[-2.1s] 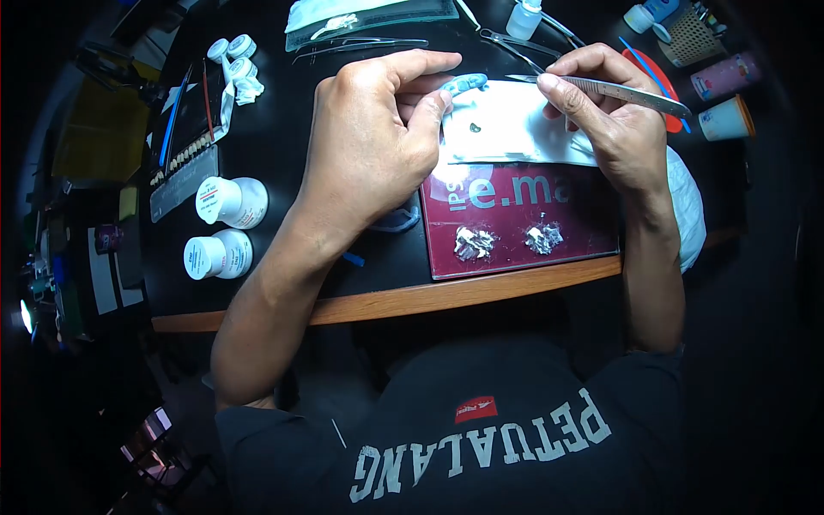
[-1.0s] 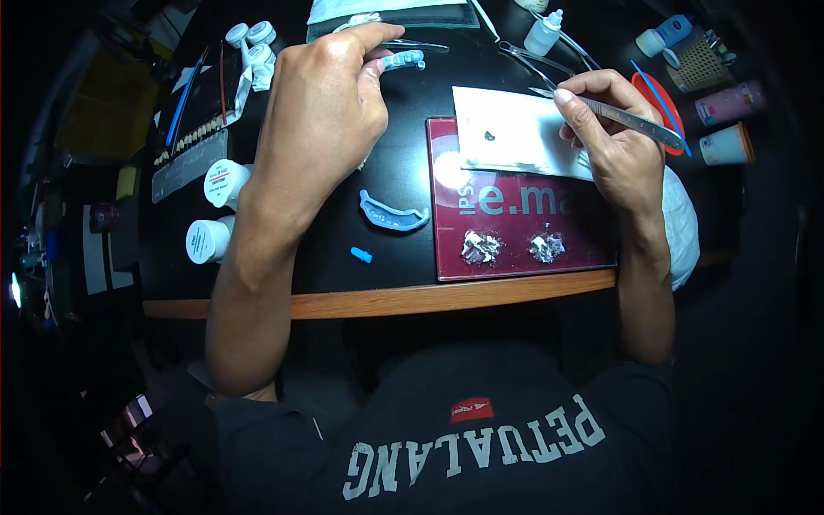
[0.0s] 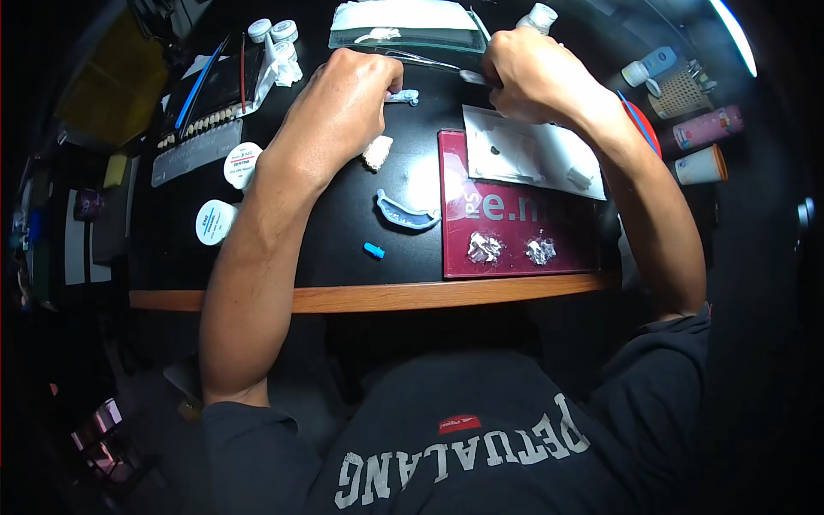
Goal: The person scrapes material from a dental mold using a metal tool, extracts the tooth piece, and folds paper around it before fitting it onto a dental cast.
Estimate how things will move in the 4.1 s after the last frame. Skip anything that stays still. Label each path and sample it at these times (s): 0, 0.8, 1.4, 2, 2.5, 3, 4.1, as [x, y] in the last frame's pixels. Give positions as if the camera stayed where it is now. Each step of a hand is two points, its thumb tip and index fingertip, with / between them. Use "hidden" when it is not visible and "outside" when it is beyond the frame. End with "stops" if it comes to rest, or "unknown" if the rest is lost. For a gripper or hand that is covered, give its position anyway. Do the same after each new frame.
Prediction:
left hand: [374, 89]/[385, 85] [376, 87]/[387, 78] [399, 97]/[364, 49] [386, 80]/[357, 36] [368, 133]/[411, 100] [374, 134]/[407, 107] [471, 158]/[458, 144]
right hand: [513, 93]/[508, 80] [516, 90]/[502, 75] [505, 100]/[488, 78] [556, 119]/[545, 98] [568, 152]/[560, 140] [570, 148]/[560, 133] [526, 133]/[512, 115]

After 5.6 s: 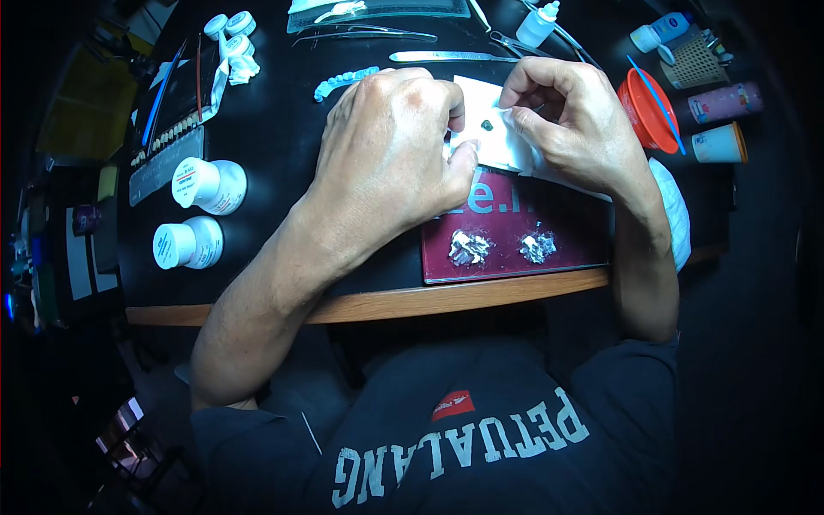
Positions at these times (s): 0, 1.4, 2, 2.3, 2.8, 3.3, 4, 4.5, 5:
left hand: [467, 139]/[441, 122] [471, 134]/[457, 116] [471, 121]/[466, 116] [469, 119]/[467, 113] [473, 123]/[467, 115] [457, 119]/[457, 99] [361, 22]/[349, 30] [359, 37]/[340, 47] [366, 10]/[358, 34]
right hand: [524, 113]/[513, 106] [531, 113]/[521, 108] [533, 116]/[527, 111] [536, 116]/[532, 112] [530, 119]/[534, 115] [527, 108]/[518, 94] [539, 86]/[536, 74] [538, 93]/[532, 83] [536, 97]/[530, 87]

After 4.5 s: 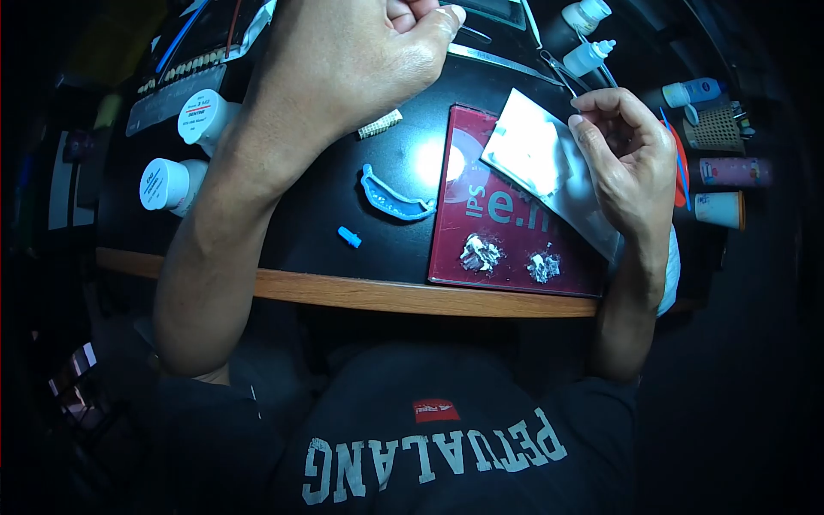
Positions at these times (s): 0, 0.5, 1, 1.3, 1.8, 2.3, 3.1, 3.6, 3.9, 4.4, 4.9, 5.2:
left hand: [440, 13]/[417, 16] outside/[441, 10] outside outside outside outside outside [423, 4]/[411, 5] [449, 48]/[437, 45] [507, 133]/[513, 111] [514, 140]/[535, 114] [514, 137]/[547, 111]
right hand: [581, 121]/[576, 111] [579, 124]/[574, 114] [575, 125]/[572, 115] [576, 126]/[573, 115] [594, 122]/[589, 110] [584, 124]/[590, 112] [591, 129]/[591, 119] [569, 156]/[571, 141] [575, 154]/[577, 140] [569, 144]/[574, 140] [572, 140]/[570, 137] [567, 136]/[572, 137]

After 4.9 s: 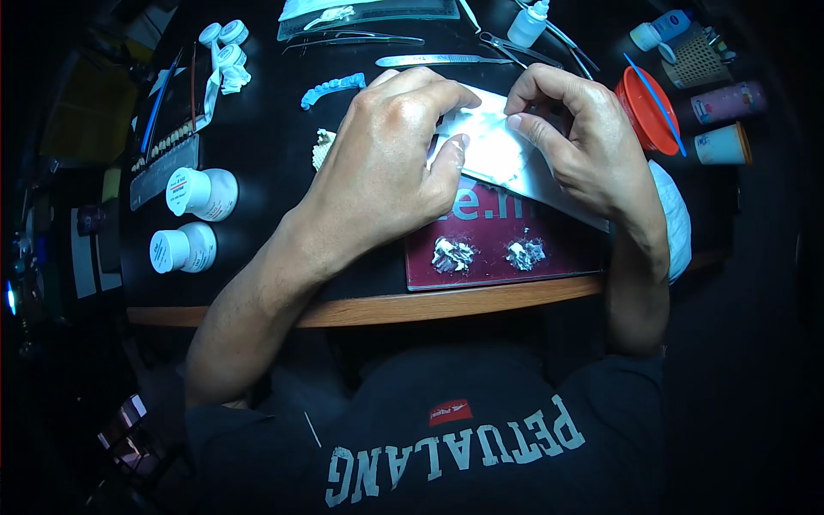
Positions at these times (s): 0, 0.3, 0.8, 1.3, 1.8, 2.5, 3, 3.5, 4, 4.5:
left hand: [456, 136]/[471, 104] [455, 134]/[482, 96] [453, 137]/[483, 93] [454, 136]/[477, 85] [449, 130]/[470, 84] [450, 131]/[469, 91] [451, 129]/[466, 85] [453, 126]/[463, 86] [447, 123]/[454, 87] [446, 125]/[455, 96]
right hand: [521, 117]/[520, 115] [514, 115]/[520, 114] [513, 117]/[516, 112] [505, 116]/[508, 106] [505, 161]/[509, 125] [513, 140]/[524, 139] [516, 129]/[513, 131] [518, 126]/[505, 124] [521, 126]/[504, 120] [520, 135]/[499, 116]

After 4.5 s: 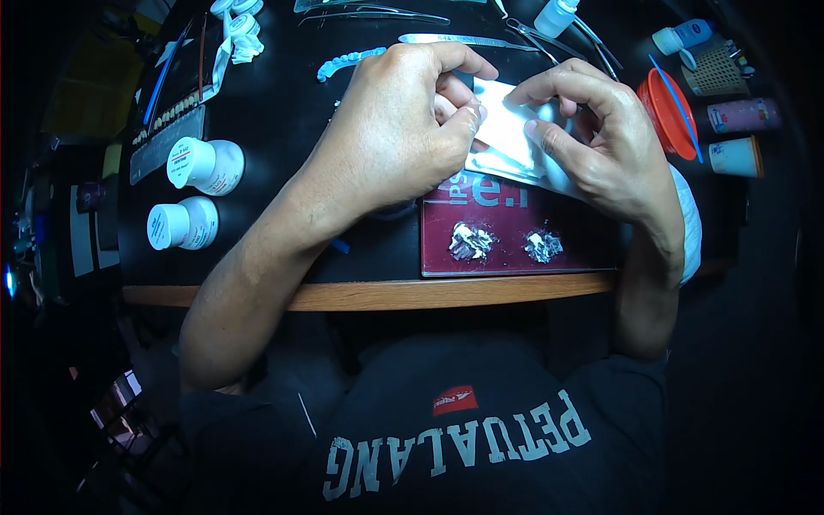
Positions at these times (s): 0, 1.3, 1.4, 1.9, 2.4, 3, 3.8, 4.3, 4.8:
small folded white tissue: [507, 130] [513, 133] [512, 131] [510, 125] [519, 112] [512, 92] [522, 111] [529, 127] [516, 105]
left hand: [472, 106]/[483, 78] [477, 107]/[486, 81] [473, 105]/[485, 78] [474, 107]/[484, 82] [482, 102]/[486, 74] [476, 63]/[485, 51] [496, 79]/[522, 105] [505, 102]/[538, 121] [487, 74]/[528, 97]
right hand: [547, 124]/[526, 103] [561, 136]/[559, 105] [535, 159]/[544, 109] [542, 132]/[530, 96] [545, 100]/[530, 70] [547, 88]/[530, 64] [544, 102]/[532, 68] [539, 116]/[532, 83] [563, 80]/[552, 70]

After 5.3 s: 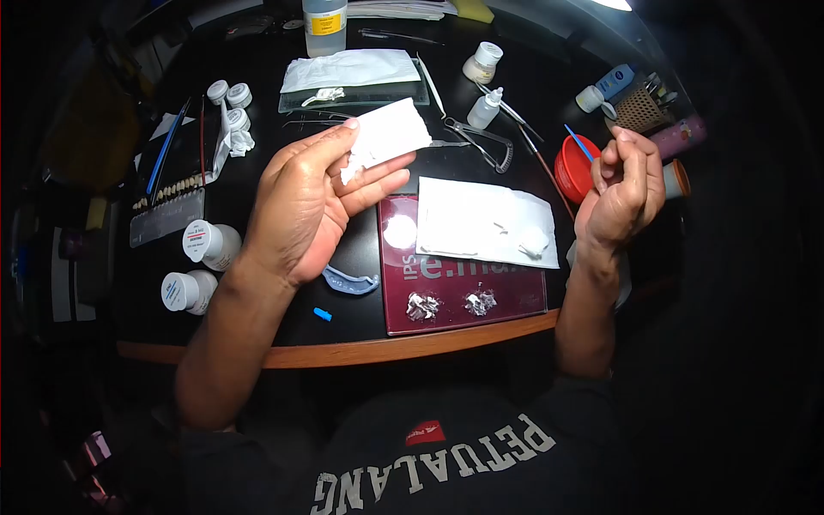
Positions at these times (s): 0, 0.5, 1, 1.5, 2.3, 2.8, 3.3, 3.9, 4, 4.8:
small folded white tissue: [388, 135] [340, 101] [315, 93] [336, 111] [409, 166] [414, 183] stops
tiny foil-backed tooth piece: hidden [326, 124] hidden hidden hidden [405, 192] [406, 196] stops
left hand: [348, 120]/[382, 128] [304, 95]/[334, 102] [287, 91]/[315, 88] [304, 101]/[341, 94] [380, 151]/[411, 153] [388, 163]/[417, 165] [390, 160]/[416, 172] stops
right hand: [625, 134]/[614, 128] [758, 271]/[732, 266] [664, 244]/[663, 222] [453, 256]/[443, 251] [436, 187]/[429, 161] [428, 203]/[418, 174] [426, 206]/[415, 180] [434, 204]/[418, 178] [433, 204]/[418, 179] [425, 204]/[412, 184]

